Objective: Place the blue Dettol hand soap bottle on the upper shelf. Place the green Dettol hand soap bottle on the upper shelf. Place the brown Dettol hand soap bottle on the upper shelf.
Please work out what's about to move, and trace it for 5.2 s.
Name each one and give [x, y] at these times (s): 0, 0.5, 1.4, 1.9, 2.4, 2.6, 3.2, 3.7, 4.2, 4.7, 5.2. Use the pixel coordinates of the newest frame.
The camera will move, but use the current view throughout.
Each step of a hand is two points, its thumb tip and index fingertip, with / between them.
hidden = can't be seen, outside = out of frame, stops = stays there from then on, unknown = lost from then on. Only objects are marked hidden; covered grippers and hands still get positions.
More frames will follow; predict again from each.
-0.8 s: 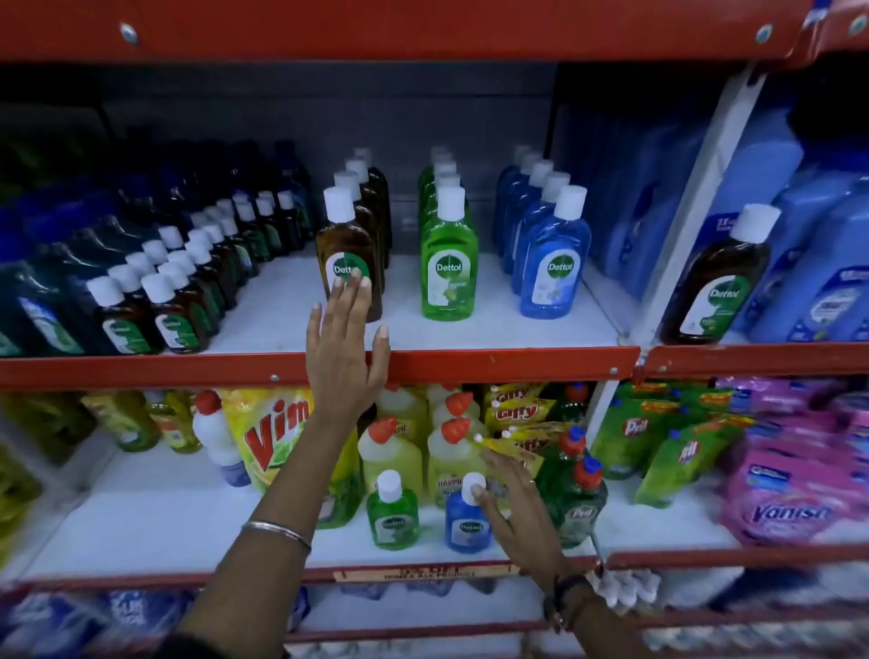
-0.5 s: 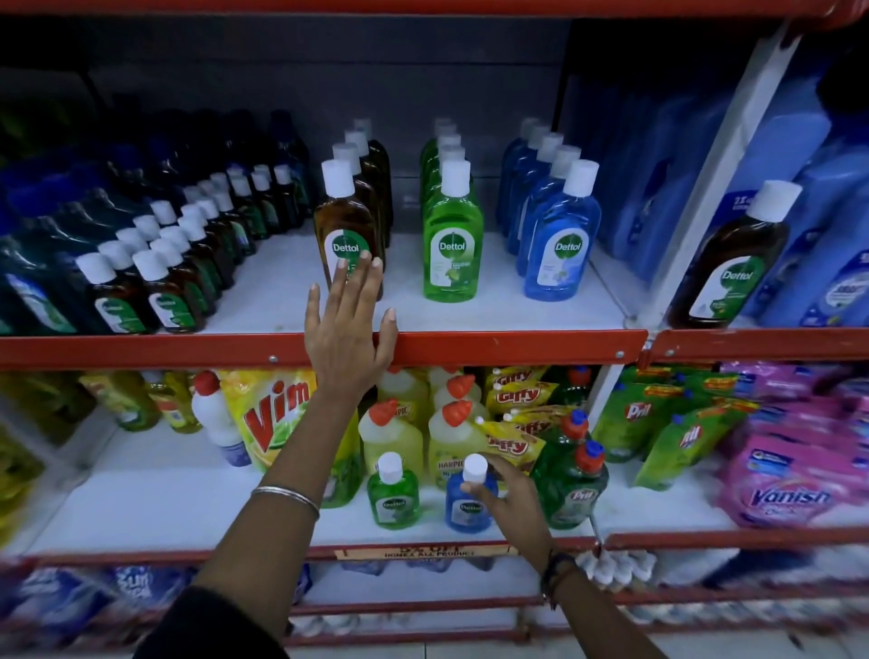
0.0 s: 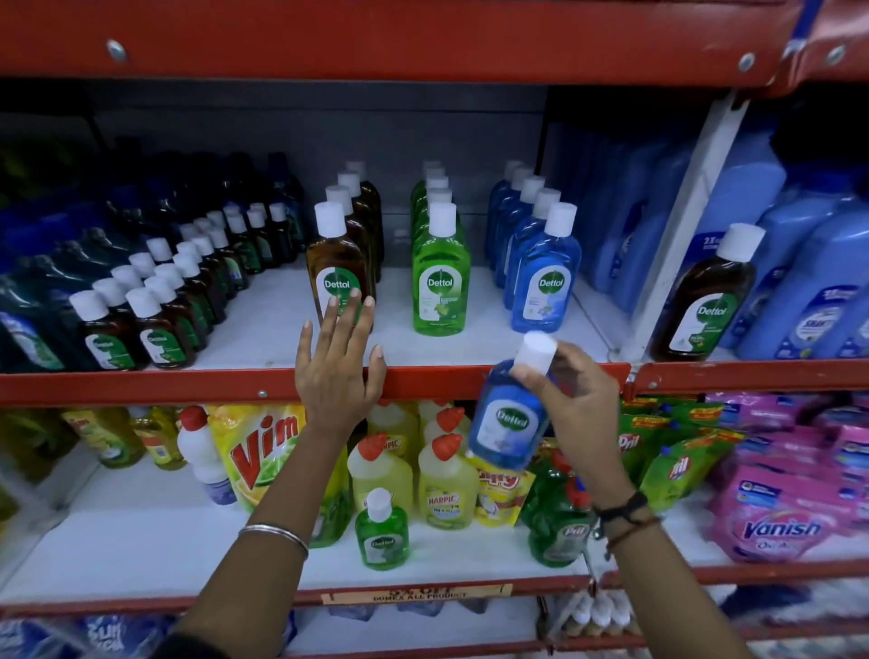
blue Dettol bottle: [512, 412] [566, 292] stops
green Dettol bottle: [382, 535] [382, 535] [382, 535] [380, 533] [423, 417] [452, 321] [440, 302] [447, 300] stops
brown Dettol bottle: [709, 303] [709, 303] [709, 303] [709, 303] [709, 303] [709, 303] [709, 303] [709, 303] [709, 297] [685, 280] [358, 287]
left hand: [373, 341]/[362, 296] [372, 340]/[362, 296] [354, 338]/[341, 294] [354, 342]/[342, 298] [352, 345]/[342, 302] [352, 341]/[342, 300] [352, 339]/[341, 301] [349, 343]/[337, 304] [351, 342]/[339, 305] [340, 342]/[322, 301] [282, 341]/[266, 300]
right hand: [519, 370]/[528, 343] [573, 230]/[583, 218] [467, 417]/[467, 395] [369, 523]/[377, 497] [417, 373]/[434, 340] [461, 248]/[472, 227] [433, 245]/[447, 229] [664, 268]/[684, 255] [672, 304]/[751, 287] [634, 282]/[742, 261] [309, 297]/[391, 264]

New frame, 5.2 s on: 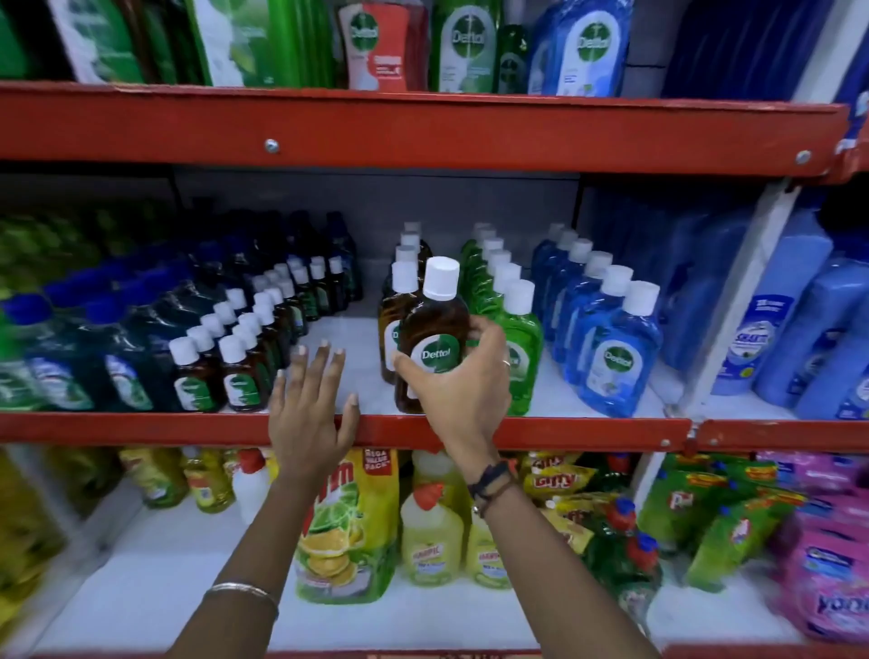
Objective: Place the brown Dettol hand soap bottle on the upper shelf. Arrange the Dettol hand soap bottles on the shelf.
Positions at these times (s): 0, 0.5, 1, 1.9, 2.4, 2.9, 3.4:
brown Dettol bottle: [433, 342] [402, 350] stops
left hand: [350, 390]/[336, 350] [347, 387]/[338, 351] [351, 342]/[367, 328] [485, 330]/[476, 319] [478, 340]/[476, 326] [614, 323]/[576, 322] [590, 340]/[578, 338]
right hand: [394, 351]/[466, 322] [362, 350]/[431, 331] [436, 340]/[414, 337] [548, 369]/[539, 341] [578, 346]/[541, 332] [684, 372]/[670, 339] [716, 348]/[647, 325]

